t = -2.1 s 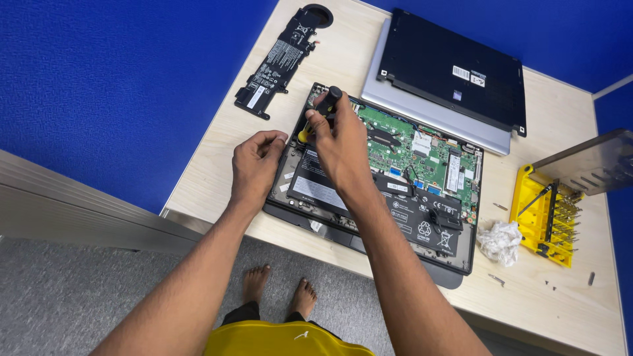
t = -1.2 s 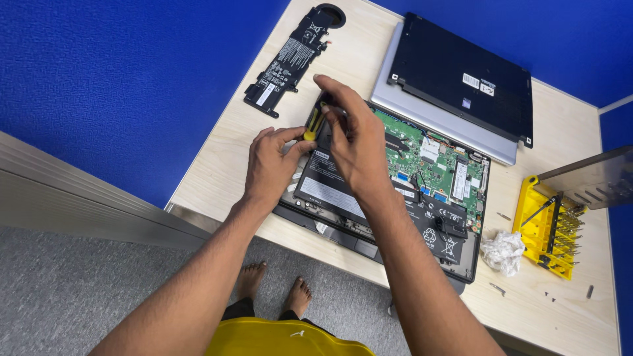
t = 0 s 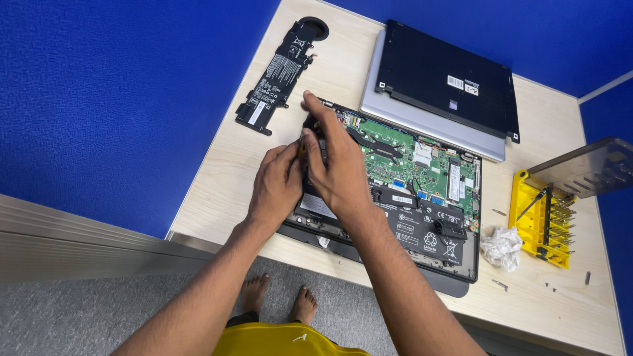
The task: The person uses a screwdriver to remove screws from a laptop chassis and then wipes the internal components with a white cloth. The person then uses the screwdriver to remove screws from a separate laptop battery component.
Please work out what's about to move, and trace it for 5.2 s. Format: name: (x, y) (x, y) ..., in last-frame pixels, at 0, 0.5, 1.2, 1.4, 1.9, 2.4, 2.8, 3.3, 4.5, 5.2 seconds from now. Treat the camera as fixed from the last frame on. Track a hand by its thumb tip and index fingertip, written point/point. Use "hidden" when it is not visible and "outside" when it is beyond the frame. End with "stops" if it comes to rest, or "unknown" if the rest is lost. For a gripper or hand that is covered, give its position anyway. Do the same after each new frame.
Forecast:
left hand: (301, 161)/(303, 141) (301, 165)/(299, 143) (296, 159)/(296, 147) (296, 161)/(299, 152) (299, 164)/(298, 150) (294, 163)/(293, 151) (293, 162)/(294, 152) (294, 162)/(297, 145) (301, 156)/(306, 147) (287, 158)/(298, 145)
right hand: (302, 132)/(309, 95) (297, 129)/(307, 101) (294, 125)/(300, 109) (297, 124)/(311, 118) (293, 131)/(308, 108) (295, 138)/(303, 121) (300, 133)/(304, 111) (303, 130)/(315, 120) (310, 123)/(323, 114) (317, 125)/(326, 111)

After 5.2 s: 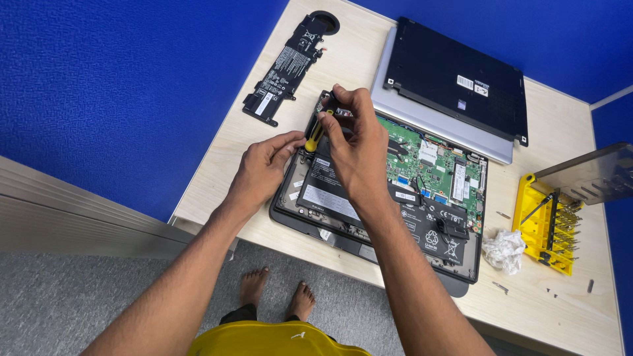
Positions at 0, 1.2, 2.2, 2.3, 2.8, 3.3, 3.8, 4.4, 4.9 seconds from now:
black and yellow screwdriver: (316, 133) (309, 137) (305, 139) (308, 142) (309, 142) (310, 141) (311, 138) (319, 131) (323, 130)
left hand: (290, 149)/(302, 136) (300, 156)/(307, 146) (296, 156)/(301, 143) (300, 161)/(300, 144) (301, 163)/(302, 148) (299, 158)/(303, 144) (300, 151)/(309, 135) (307, 153)/(316, 137) (290, 157)/(305, 148)
right hand: (322, 115)/(332, 101) (304, 120)/(323, 115) (296, 126)/(317, 115) (301, 125)/(320, 119) (304, 129)/(324, 121) (303, 127)/(324, 118) (307, 121)/(325, 117) (305, 126)/(338, 116) (334, 110)/(352, 107)

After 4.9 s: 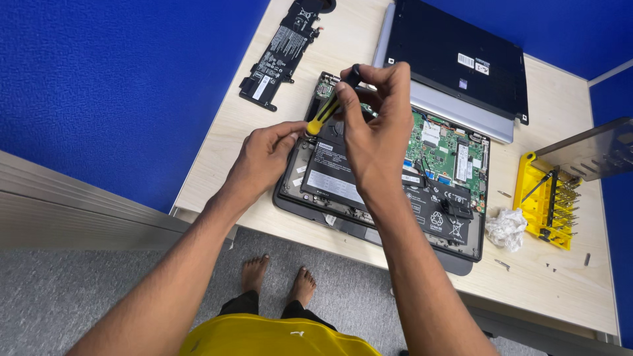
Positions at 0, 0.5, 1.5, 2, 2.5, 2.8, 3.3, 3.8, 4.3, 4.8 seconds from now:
black and yellow screwdriver: (327, 109) (303, 146) (297, 159) (294, 167) (294, 173) (291, 174) (287, 180) (286, 182) (286, 184) (287, 175)
left hand: (292, 140)/(305, 130) (279, 144)/(293, 136) (298, 178)/(295, 152) (289, 189)/(285, 164) (283, 186)/(288, 163) (283, 188)/(287, 160) (280, 191)/(289, 164) (285, 193)/(285, 161) (288, 192)/(288, 166) (288, 189)/(287, 162)
right hand: (338, 88)/(356, 84) (309, 128)/(325, 119) (291, 138)/(312, 140) (287, 165)/(309, 151) (288, 173)/(311, 160) (288, 177)/(311, 157) (282, 178)/(308, 162) (281, 180)/(305, 167) (278, 171)/(302, 166) (281, 176)/(306, 162)

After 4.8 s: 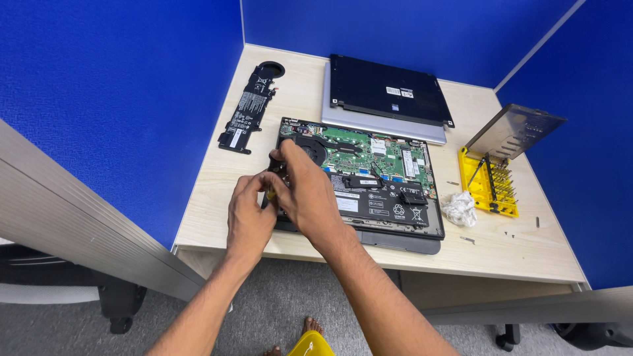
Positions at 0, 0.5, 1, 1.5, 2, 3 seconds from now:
black and yellow screwdriver: (273, 178) (272, 178) (267, 179) (263, 183) (260, 186) (265, 175)
left hand: (276, 194)/(272, 173) (273, 202)/(270, 177) (264, 198)/(265, 176) (265, 204)/(265, 179) (262, 205)/(263, 185) (276, 200)/(265, 175)
right hand: (268, 174)/(285, 161) (266, 170)/(283, 163) (262, 172)/(279, 165) (256, 177)/(269, 166) (259, 184)/(267, 176) (267, 169)/(275, 162)

